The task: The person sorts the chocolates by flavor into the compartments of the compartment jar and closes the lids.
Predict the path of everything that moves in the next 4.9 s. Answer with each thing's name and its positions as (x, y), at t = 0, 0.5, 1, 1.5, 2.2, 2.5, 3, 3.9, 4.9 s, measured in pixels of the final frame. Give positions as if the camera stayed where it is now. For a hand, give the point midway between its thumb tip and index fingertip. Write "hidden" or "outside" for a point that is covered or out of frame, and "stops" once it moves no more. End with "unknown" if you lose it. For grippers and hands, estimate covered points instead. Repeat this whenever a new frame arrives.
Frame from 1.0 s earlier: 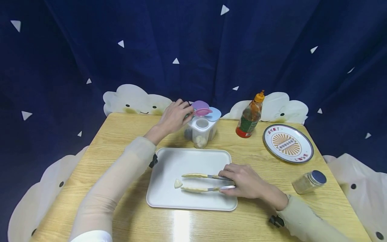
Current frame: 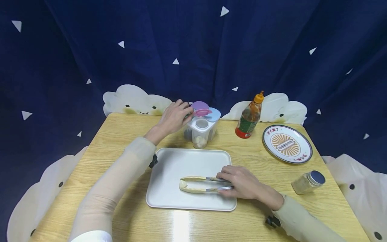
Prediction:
metal tongs with cream tips: (209, 185) (232, 169) (239, 145) (233, 128) (241, 137) (247, 145) (253, 159) (258, 165) (252, 168)
white chocolate piece: (183, 184) (203, 164) (208, 137) (203, 122) hidden hidden hidden hidden hidden
right hand: (219, 185) (242, 171) (248, 147) (242, 132) (250, 140) (256, 148) (259, 162) (265, 169) (255, 154)

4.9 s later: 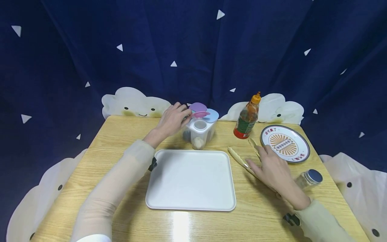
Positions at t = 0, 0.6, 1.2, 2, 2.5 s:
pink flip lid of the compartment jar: (201, 114) (201, 114) (201, 114) (199, 122) (199, 124)
left hand: (193, 116) (193, 116) (193, 116) (197, 126) (198, 130)
right hand: (253, 154) (221, 127) (207, 114) (205, 126) (204, 130)

